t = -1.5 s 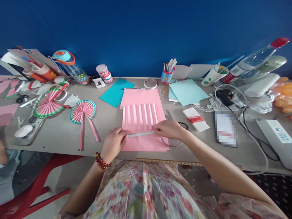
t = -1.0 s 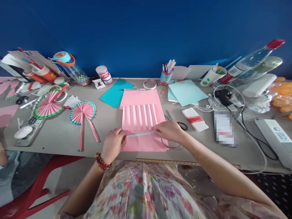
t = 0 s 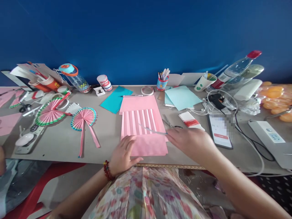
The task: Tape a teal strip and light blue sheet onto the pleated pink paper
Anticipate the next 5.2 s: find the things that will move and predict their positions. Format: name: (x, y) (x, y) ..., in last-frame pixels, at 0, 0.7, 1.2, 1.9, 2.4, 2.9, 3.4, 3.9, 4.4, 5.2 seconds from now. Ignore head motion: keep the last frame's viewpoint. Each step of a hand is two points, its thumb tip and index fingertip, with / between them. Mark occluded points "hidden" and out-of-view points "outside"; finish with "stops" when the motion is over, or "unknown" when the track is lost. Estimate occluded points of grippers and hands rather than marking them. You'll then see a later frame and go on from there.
pleated pink paper: (139, 122) (138, 110) (138, 110) (140, 115) (140, 115) (139, 114) (139, 114) (121, 120) (101, 124) (100, 124)
stack of pink sheets: (142, 123) (141, 112) (141, 111) (142, 114) (142, 114) (143, 114) (143, 115) (123, 118) (101, 122) (102, 122)
teal paper sheet: (115, 100) (115, 100) (115, 100) (115, 100) (115, 100) (114, 97) (113, 93) (89, 97) (77, 91) (78, 103)
teal paper strip: (153, 131) (160, 124) (156, 122) (161, 114) (161, 114) (163, 114) (163, 115) (161, 115) (150, 127) (151, 138)
roll of white double-sided tape: (173, 142) (181, 136) (178, 134) (181, 130) (182, 131) (182, 131) (181, 131) (180, 132) (172, 139) (175, 152)
thin white tape roll: (147, 91) (147, 91) (147, 91) (147, 91) (147, 91) (147, 91) (136, 91) (127, 91) (119, 91) (120, 89)
left hand: (140, 155)/(139, 140) (142, 138)/(145, 124) (143, 129)/(144, 117) (134, 107)/(133, 100) unknown
right hand: (178, 134)/(178, 140) (180, 128)/(187, 134) (174, 125)/(180, 129) (178, 119)/(184, 125) (179, 120)/(184, 126) (178, 119)/(182, 125) (177, 120)/(183, 126) (176, 121)/(182, 128) (166, 129)/(170, 136) (160, 138)/(163, 144)

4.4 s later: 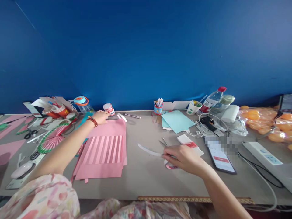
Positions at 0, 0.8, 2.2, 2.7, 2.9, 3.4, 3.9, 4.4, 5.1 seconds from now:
teal paper sheet: (86, 119) (85, 130) stops
teal paper strip: (150, 152) (152, 164) (139, 164) stops
roll of white double-sided tape: (171, 164) (176, 179) (169, 176) (177, 188) (178, 190) (178, 193) stops
left hand: (112, 123)/(112, 119) (154, 166)/(152, 168) (150, 185)/(151, 169) (150, 189)/(151, 170) (151, 190)/(151, 170) (151, 191)/(151, 170) (156, 193)/(156, 172) (157, 193)/(158, 175) (154, 192)/(158, 175)
right hand: (165, 154)/(169, 161) (160, 164)/(164, 170) (159, 166)/(159, 167) (168, 175)/(161, 175) (168, 176)/(160, 175) (168, 178)/(161, 176) (167, 178)/(161, 177) (165, 173)/(167, 174) (166, 174)/(167, 173)

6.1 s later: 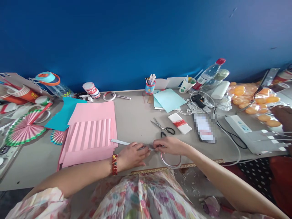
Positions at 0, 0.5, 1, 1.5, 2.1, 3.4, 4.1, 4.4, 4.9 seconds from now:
teal paper strip: (129, 144) (128, 144) (129, 144) (128, 147) (150, 147) (150, 145) (129, 128) (121, 128) (128, 133)
roll of white double-sided tape: (171, 158) (171, 158) (170, 156) (171, 157) (162, 149) (161, 143) (160, 136) (151, 129) (152, 130)
left hand: (145, 166)/(150, 152) (146, 167)/(151, 152) (146, 168)/(151, 153) (147, 167)/(151, 153) (150, 148)/(151, 148) (147, 145)/(147, 151) (128, 127)/(131, 129) (123, 130)/(126, 122) (129, 133)/(128, 134)
right hand: (159, 148)/(158, 151) (160, 148)/(159, 150) (160, 148)/(158, 150) (159, 146)/(159, 149) (157, 149)/(157, 147) (160, 146)/(158, 148) (163, 141)/(159, 138) (152, 135)/(146, 133) (148, 137)/(145, 126)

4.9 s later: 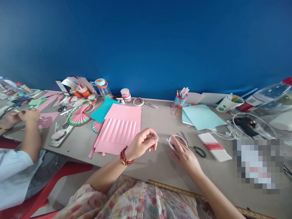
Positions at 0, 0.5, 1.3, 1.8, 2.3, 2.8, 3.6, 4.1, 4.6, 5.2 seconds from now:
teal paper strip: (156, 138) (166, 150) (163, 149) (163, 148) (161, 153) (159, 159) (156, 157) (166, 173) (167, 154) (157, 154)
roll of white double-sided tape: (178, 144) (176, 143) (176, 143) (176, 143) (176, 143) (175, 143) (170, 142) (173, 142) stops
left hand: (158, 139)/(156, 139) (167, 158)/(170, 151) (141, 147)/(139, 152) (139, 141)/(137, 146) (138, 140)/(137, 145) (143, 146)/(140, 153) (143, 146)/(142, 154) (148, 151)/(146, 157) (147, 138)/(146, 143) (156, 151)/(155, 156)
right hand: (172, 149)/(172, 137) (170, 155)/(171, 152) (190, 151)/(190, 155) (190, 152)/(189, 158) (189, 163)/(188, 171) (178, 151)/(176, 151) (182, 150)/(179, 151) (174, 149)/(170, 148) (184, 162)/(173, 151) (163, 157)/(160, 155)

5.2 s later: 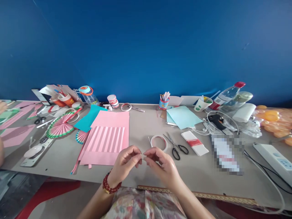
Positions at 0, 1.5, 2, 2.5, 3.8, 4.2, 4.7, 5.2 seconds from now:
teal paper strip: (142, 156) (153, 163) (157, 158) (157, 159) (154, 163) (152, 162) stops
left hand: (140, 154)/(140, 160) (152, 162)/(150, 164) (154, 158)/(153, 162) (155, 158)/(155, 164) (149, 161)/(148, 166) stops
right hand: (147, 159)/(145, 158) (159, 164)/(156, 164) (163, 162)/(161, 161) (163, 164)/(159, 162) (159, 166)/(157, 163) (159, 164)/(156, 165) (157, 163)/(156, 165) (159, 162)/(158, 165)

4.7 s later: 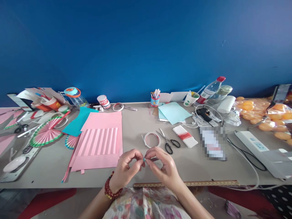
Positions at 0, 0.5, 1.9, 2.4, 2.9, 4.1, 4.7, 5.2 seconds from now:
pleated pink paper: (98, 141) (98, 141) (98, 141) (98, 141) (98, 141) (116, 139) (154, 156) (152, 163)
teal paper strip: (144, 160) (143, 160) (64, 167) (116, 146) (131, 149) (164, 145) (182, 145) (141, 148)
white tape backing strip: hidden (150, 159) (146, 126) (129, 115) stops
left hand: (141, 159)/(141, 164) (140, 158)/(140, 163) (43, 174)/(48, 170) (108, 145)/(108, 147) (116, 148)/(118, 151) (110, 151)/(115, 149) (151, 173)/(154, 155) (135, 168)/(139, 159)
right hand: (149, 160)/(148, 163) (151, 159)/(151, 162) (167, 116)/(168, 118) (132, 149)/(130, 135) (135, 149)/(133, 145) (161, 136)/(161, 134) (175, 140)/(173, 137) (141, 147)/(144, 147)

